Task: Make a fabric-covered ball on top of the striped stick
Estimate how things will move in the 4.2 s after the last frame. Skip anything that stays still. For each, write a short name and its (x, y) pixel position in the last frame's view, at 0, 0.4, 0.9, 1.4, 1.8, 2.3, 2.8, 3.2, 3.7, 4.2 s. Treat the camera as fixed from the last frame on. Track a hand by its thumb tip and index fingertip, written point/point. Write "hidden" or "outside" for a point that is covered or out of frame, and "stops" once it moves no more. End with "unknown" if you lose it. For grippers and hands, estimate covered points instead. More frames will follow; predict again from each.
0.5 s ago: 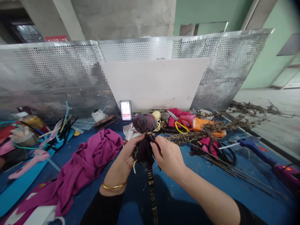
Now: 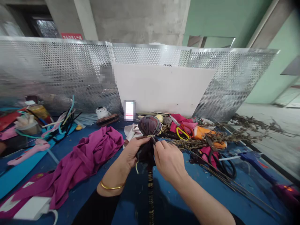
right hand: (156, 146)/(158, 152) (161, 143)/(159, 145) (155, 153)/(157, 159) (155, 145)/(158, 147) (155, 145)/(157, 151) (154, 151)/(155, 153) (152, 153)/(153, 155) (158, 144)/(160, 144) (161, 139)/(161, 141) (153, 152)/(154, 156)

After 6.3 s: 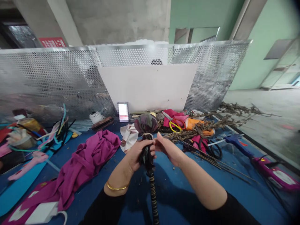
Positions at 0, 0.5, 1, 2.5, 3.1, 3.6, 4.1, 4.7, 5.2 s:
striped stick with dark fabric-covered ball: (150, 161) (162, 184) (168, 197) (152, 205) (150, 204) (147, 194) (147, 188) (153, 186) (155, 186)
left hand: (156, 142)/(154, 146) (165, 159)/(163, 171) (154, 172)/(158, 166) (154, 145)/(149, 150) (142, 140)/(148, 148) (138, 137)/(147, 141) (140, 136)/(145, 144) (147, 135)/(153, 144) (159, 144)/(158, 146)
right hand: (157, 132)/(152, 146) (156, 144)/(157, 151) (163, 155)/(160, 159) (164, 189)/(163, 199) (155, 186)/(156, 189) (170, 196)/(173, 209) (172, 199)/(170, 204) (165, 166)/(165, 158) (165, 190)/(157, 187)

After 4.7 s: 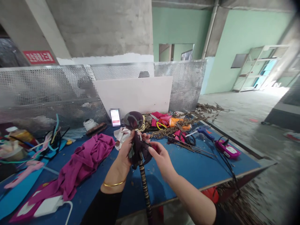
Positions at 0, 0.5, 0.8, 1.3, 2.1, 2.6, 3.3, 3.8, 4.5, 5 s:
striped stick with dark fabric-covered ball: (141, 162) (142, 162) (146, 161) (153, 159) (162, 158) (179, 152) (196, 146) (198, 149) (173, 151) (172, 150)
left hand: (136, 130)/(140, 134) (145, 134)/(143, 135) (150, 136)/(146, 142) (160, 144)/(156, 152) (167, 157)/(166, 168) (174, 187)/(171, 191) (142, 166)/(146, 168) (152, 180)/(150, 181) (153, 147)/(154, 145) (172, 153)/(168, 159)
right hand: (149, 148)/(150, 145) (149, 163)/(144, 162) (158, 153)/(156, 151) (150, 128)/(147, 134) (160, 132)/(160, 137) (192, 120)/(188, 127) (230, 128)/(225, 135) (233, 129)/(226, 134) (196, 130)/(189, 136) (183, 134)/(177, 137)

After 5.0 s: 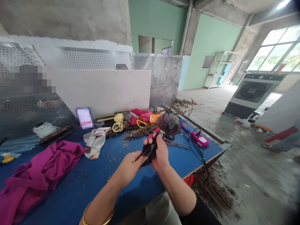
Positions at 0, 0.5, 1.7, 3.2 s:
striped stick with dark fabric-covered ball: (149, 153) (146, 154) (135, 171) (102, 182)
left hand: (149, 156)/(146, 163) (146, 158)/(149, 157) (147, 152)/(148, 157) (136, 157)/(135, 160)
right hand: (160, 134)/(155, 138) (149, 140)/(147, 146) (137, 163)/(133, 172) (144, 154)/(145, 138)

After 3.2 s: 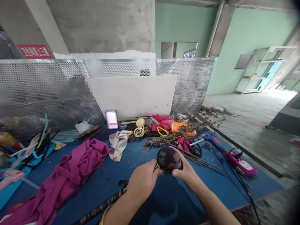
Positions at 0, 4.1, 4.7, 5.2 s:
striped stick with dark fabric-covered ball: (126, 189) (124, 183) (126, 185) (120, 180)
left hand: (159, 169)/(158, 172) (152, 164)/(154, 159) unknown
right hand: (170, 169)/(169, 148) (158, 146)/(156, 150) (159, 144)/(157, 149) (154, 128)/(154, 126)

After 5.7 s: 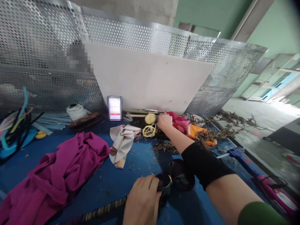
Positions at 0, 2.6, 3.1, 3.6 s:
striped stick with dark fabric-covered ball: (127, 199) (173, 171) stops
left hand: (153, 192)/(160, 184) (160, 113)/(156, 112) (160, 113)/(157, 111) unknown
right hand: (157, 122)/(161, 116) (183, 131)/(183, 130) (182, 132)/(182, 129) (183, 131)/(184, 127)

